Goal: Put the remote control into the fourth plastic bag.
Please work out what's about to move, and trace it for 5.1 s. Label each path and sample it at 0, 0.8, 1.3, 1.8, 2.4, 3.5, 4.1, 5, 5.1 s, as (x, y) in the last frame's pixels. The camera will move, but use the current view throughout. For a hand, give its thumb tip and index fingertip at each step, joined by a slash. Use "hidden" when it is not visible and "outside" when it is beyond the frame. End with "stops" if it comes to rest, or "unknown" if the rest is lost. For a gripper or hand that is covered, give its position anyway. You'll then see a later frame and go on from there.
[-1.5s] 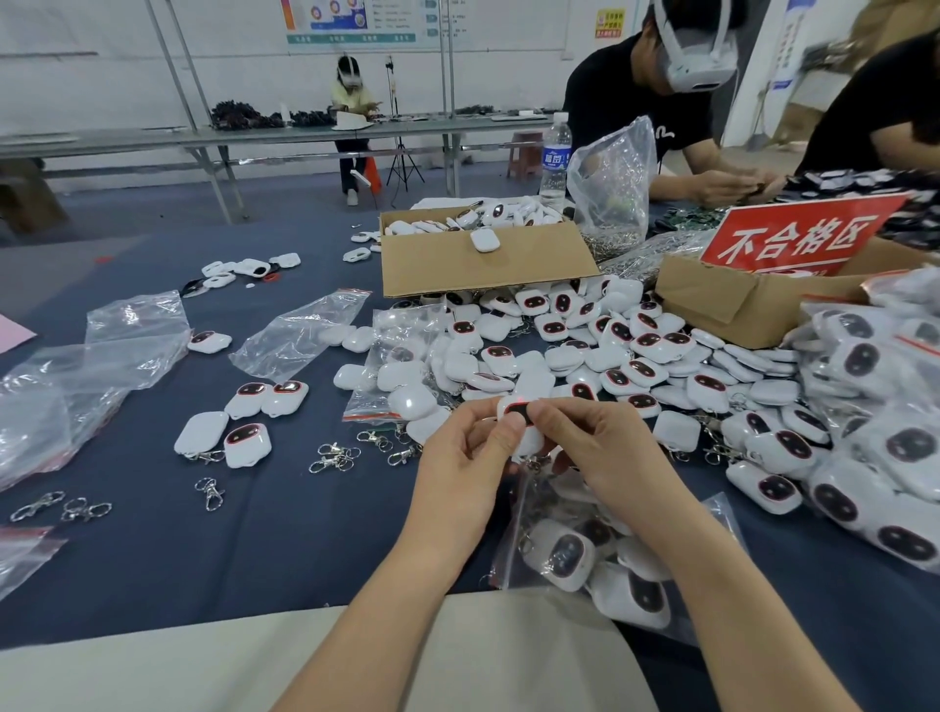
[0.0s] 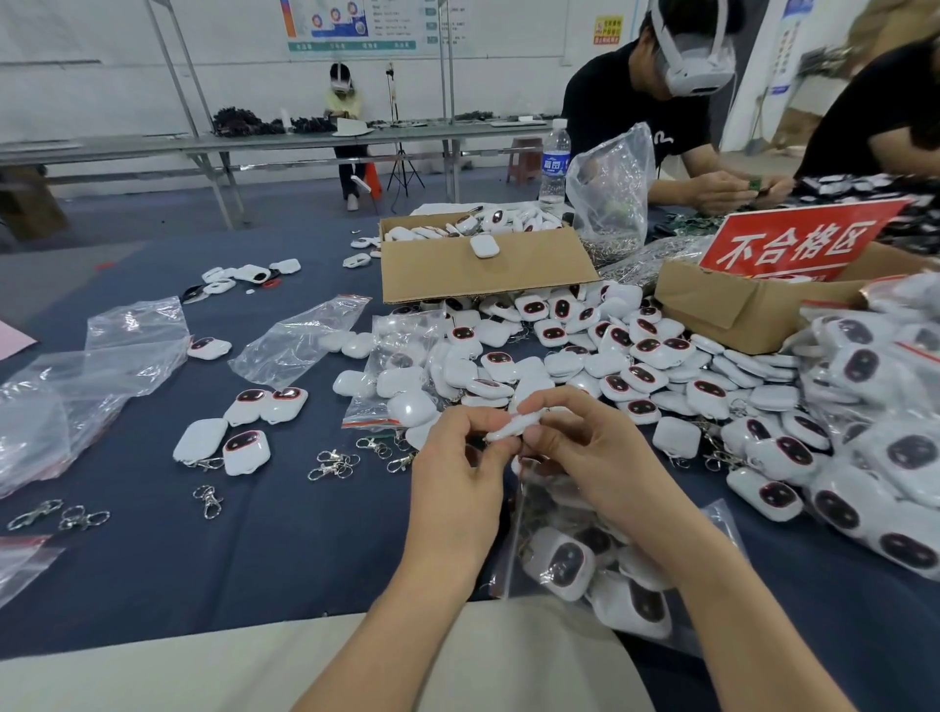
white key fob remote: (515, 426) (513, 420) (516, 420) (522, 424) (522, 431) (517, 425) (493, 411) (534, 519) (537, 530)
left hand: (511, 433)/(513, 422) (516, 436)/(506, 388) (507, 448)/(506, 393) (508, 441)/(517, 397) (511, 436)/(516, 407) (506, 423)/(512, 404) (465, 405)/(487, 402) (518, 497)/(518, 480) (517, 486)/(524, 472)
right hand: (523, 428)/(516, 413) (519, 438)/(518, 406) (523, 443)/(519, 379) (540, 429)/(520, 404) (539, 420)/(524, 410) (531, 426)/(523, 392) (543, 407)/(528, 382) (570, 405)/(553, 396) (608, 394)/(583, 376)

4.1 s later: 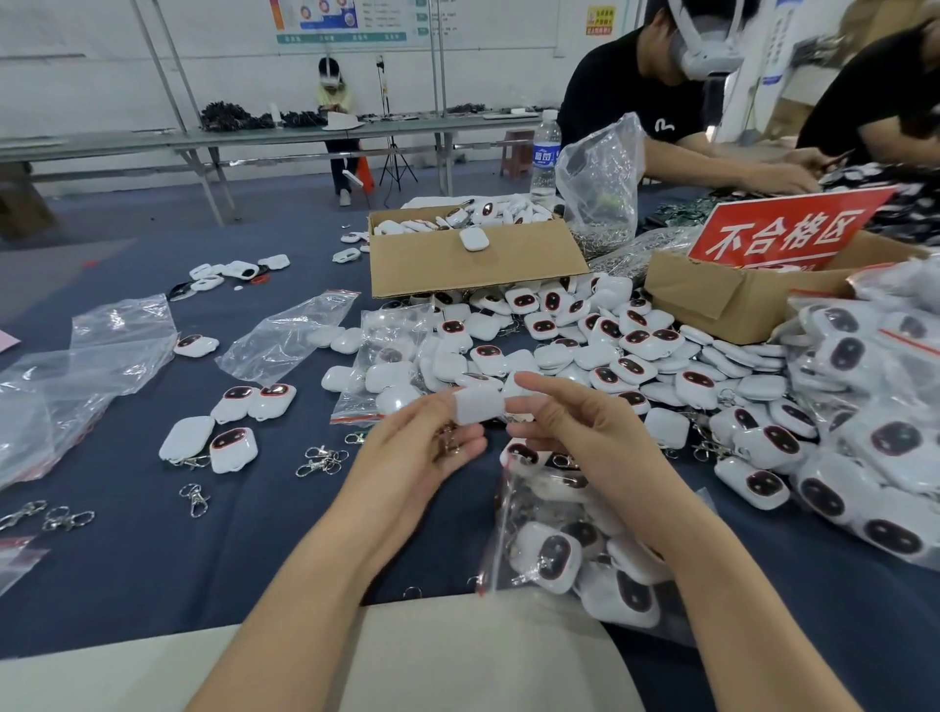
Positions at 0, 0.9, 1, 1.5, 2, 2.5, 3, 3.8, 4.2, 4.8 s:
white key fob remote: (479, 404) (521, 512) (523, 523) (562, 525) stops
white key fob remote: (665, 427) (665, 427) (663, 427) (652, 425) (642, 423) (638, 405) (567, 382) (533, 284) (522, 321) (520, 335)
left hand: (453, 398)/(475, 395) (506, 490)/(507, 473) (505, 479)/(512, 465) (506, 462)/(526, 450) (416, 417)/(437, 411) (418, 423)/(441, 412) (517, 373)/(538, 372) (501, 267)/(537, 268) (495, 301)/(512, 319) (494, 312)/(511, 329)
right hand: (531, 400)/(515, 374) (558, 397)/(540, 389) (596, 385)/(571, 368) (619, 413)/(603, 390) (624, 424)/(616, 389) (626, 411)/(631, 362) (585, 370)/(559, 342) (540, 275)/(524, 277) (527, 302)/(515, 316) (524, 311)/(512, 327)

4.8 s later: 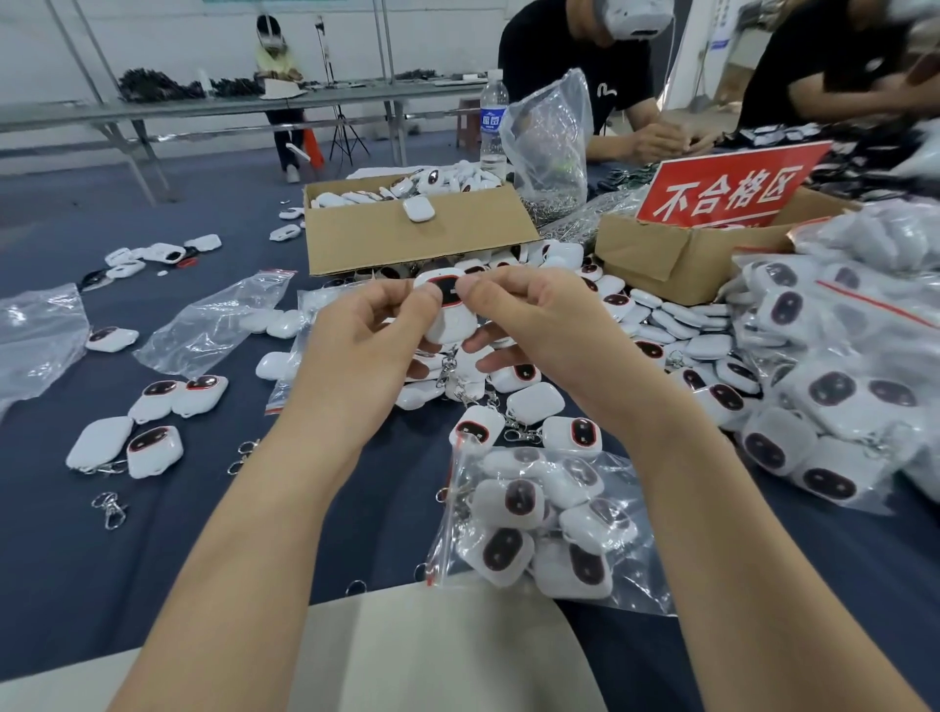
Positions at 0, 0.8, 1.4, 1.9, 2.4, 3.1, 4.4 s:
white key fob remote: (445, 304) (447, 307) (451, 309) (450, 311) (451, 297) (441, 314) (448, 324)
left hand: (426, 282)/(446, 300) (428, 292)/(447, 293) (456, 323)/(462, 287) (457, 321)/(464, 287) (446, 303)/(458, 282) (433, 323)/(428, 279) (439, 339)/(444, 282)
right hand: (459, 280)/(447, 298) (458, 287)/(442, 301) (469, 296)/(453, 306) (462, 314)/(453, 309) (463, 299)/(454, 286) (448, 340)/(442, 289) (473, 313)/(471, 259)

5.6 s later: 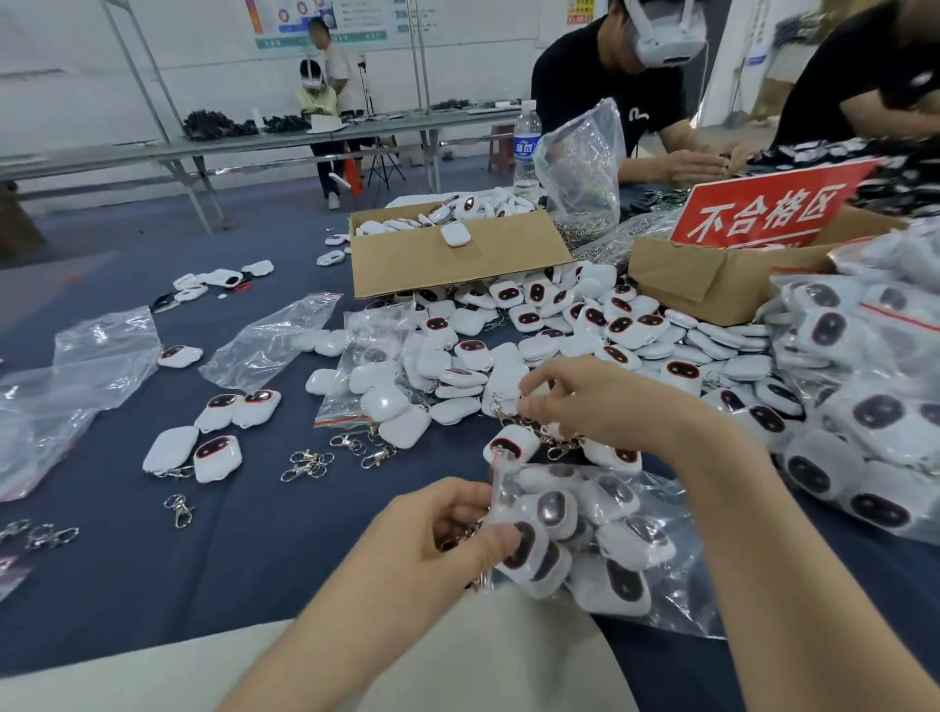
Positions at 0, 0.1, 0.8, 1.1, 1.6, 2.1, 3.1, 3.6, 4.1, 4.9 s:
white key fob remote: (517, 542) (523, 544) (535, 550) stops
white key fob remote: hidden hidden (583, 367) (583, 367) (580, 364) (553, 350) (471, 351) (468, 341) (466, 337) (466, 334)
white key fob remote: (404, 427) (404, 427) (404, 427) (404, 427) (399, 405) (394, 385) hidden hidden hidden hidden
left hand: (523, 529)/(516, 511) (511, 521)/(514, 508) (437, 481)/(461, 483) (426, 435)/(444, 419) (413, 419)/(418, 401) (401, 391)/(382, 355) (460, 337)/(464, 314) (455, 332)/(478, 312) (450, 330)/(469, 307) (468, 347)/(472, 301)
right hand: (512, 400)/(515, 391) (533, 368)/(534, 353) (565, 375)/(567, 345) (576, 381)/(584, 355) (581, 372)/(568, 361) (556, 336)/(538, 314) (474, 353)/(476, 354) (479, 329)/(471, 330) (477, 320)/(464, 327) (482, 340)/(467, 326)

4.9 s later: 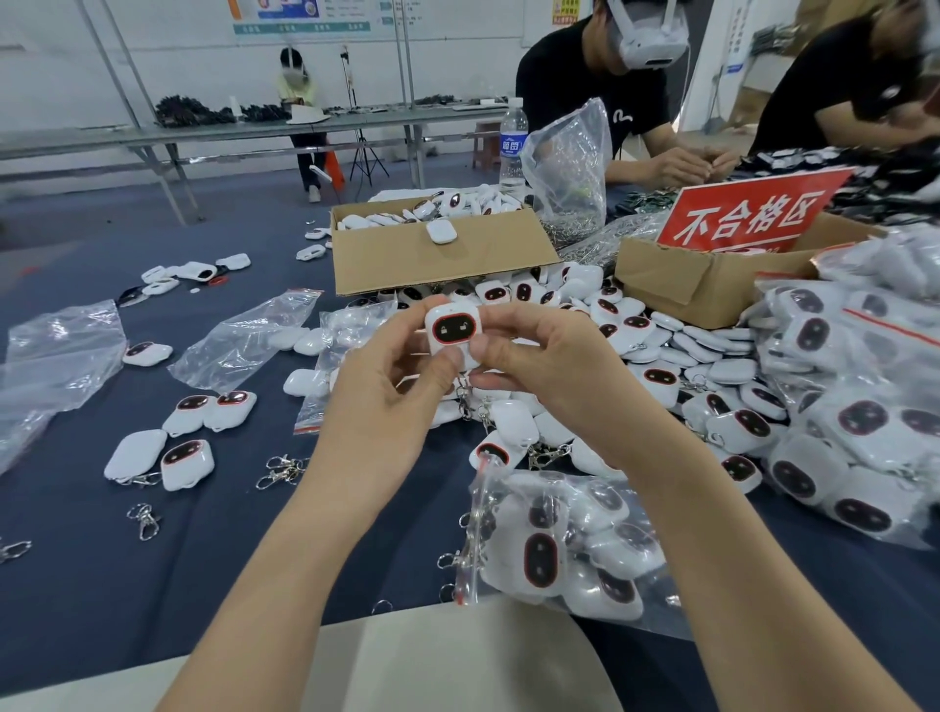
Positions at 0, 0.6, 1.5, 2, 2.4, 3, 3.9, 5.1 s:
white key fob remote: (454, 335) (462, 339) (445, 338) (454, 340) (430, 470) (519, 499) hidden hidden
clear zip bag of remotes: (570, 548) (570, 548) (570, 548) (570, 548) (570, 548) (581, 549) (557, 451) (523, 358)
left hand: (455, 348)/(460, 301) (456, 347)/(459, 324) (432, 344)/(431, 308) (453, 349)/(454, 301) (415, 437)/(420, 470) (493, 480)/(497, 501) (425, 358)/(461, 344) (431, 256)/(451, 280)
right hand: (470, 341)/(454, 326) (466, 356)/(461, 333) (453, 354)/(442, 303) (475, 317)/(452, 311) (490, 416)/(494, 439) (498, 462)/(488, 453) (537, 352)/(528, 337) (595, 240)/(600, 224)

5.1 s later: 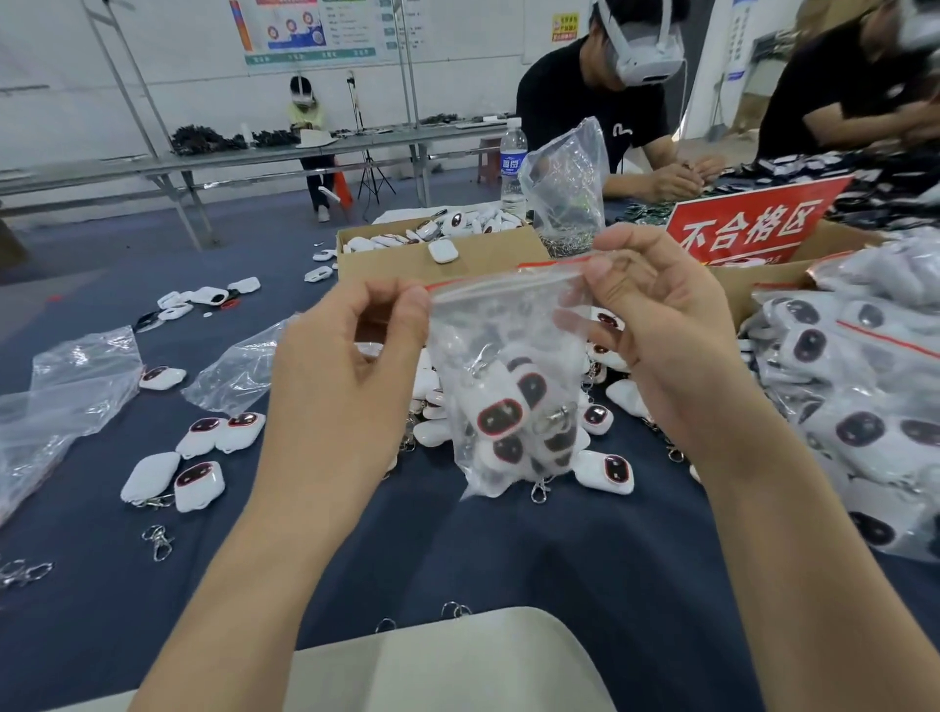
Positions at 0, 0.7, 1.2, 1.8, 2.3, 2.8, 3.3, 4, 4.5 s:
white key fob remote: hidden hidden (376, 459) (404, 446) (432, 372) (421, 411) (422, 439) (424, 397) (429, 394)
clear zip bag of remotes: (510, 385) (539, 518) stops
left hand: (423, 286)/(443, 309) (409, 461)/(412, 470) (375, 451)/(363, 430) (403, 451)/(410, 437) (409, 357)/(426, 347) (401, 393)/(421, 391) (412, 416)/(431, 421) (422, 391)/(432, 372) (431, 404)/(432, 370)
right hand: (584, 264)/(587, 250) (492, 405)/(475, 414) (500, 408)/(487, 413) (489, 405)/(479, 407) (432, 372)/(436, 362) (446, 394)/(435, 406) (448, 414)/(440, 414) (440, 384)/(439, 397) (451, 381)/(443, 397)

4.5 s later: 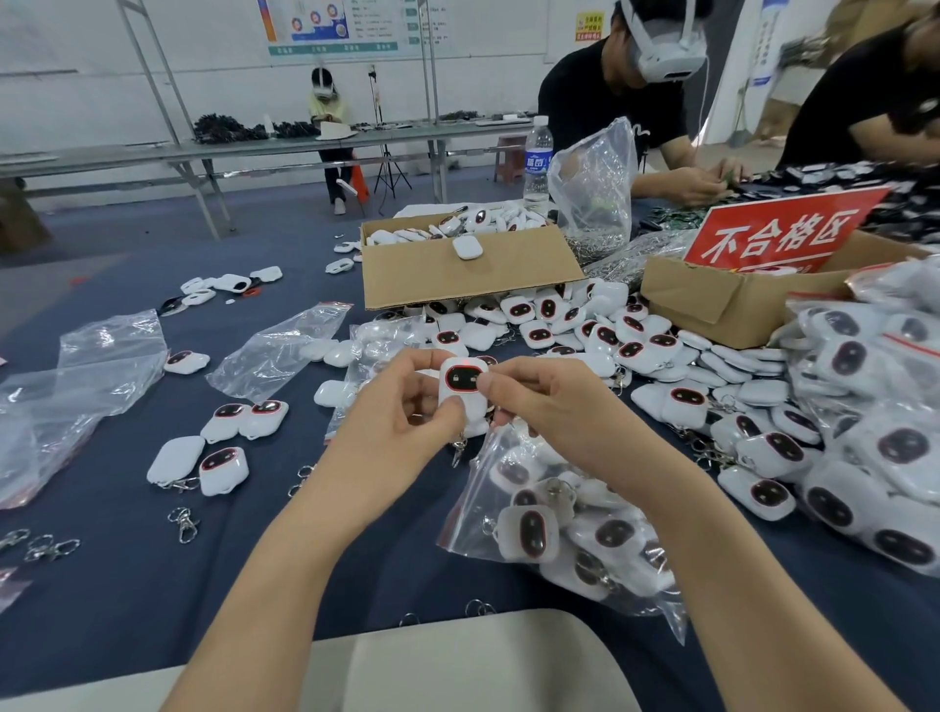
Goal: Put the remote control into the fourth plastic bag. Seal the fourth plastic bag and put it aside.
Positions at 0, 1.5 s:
clear zip bag of remotes: (561, 523) (631, 635)
left hand: (460, 399)/(463, 365) (480, 420)/(489, 429)
right hand: (482, 377)/(472, 392) (704, 392)/(654, 431)

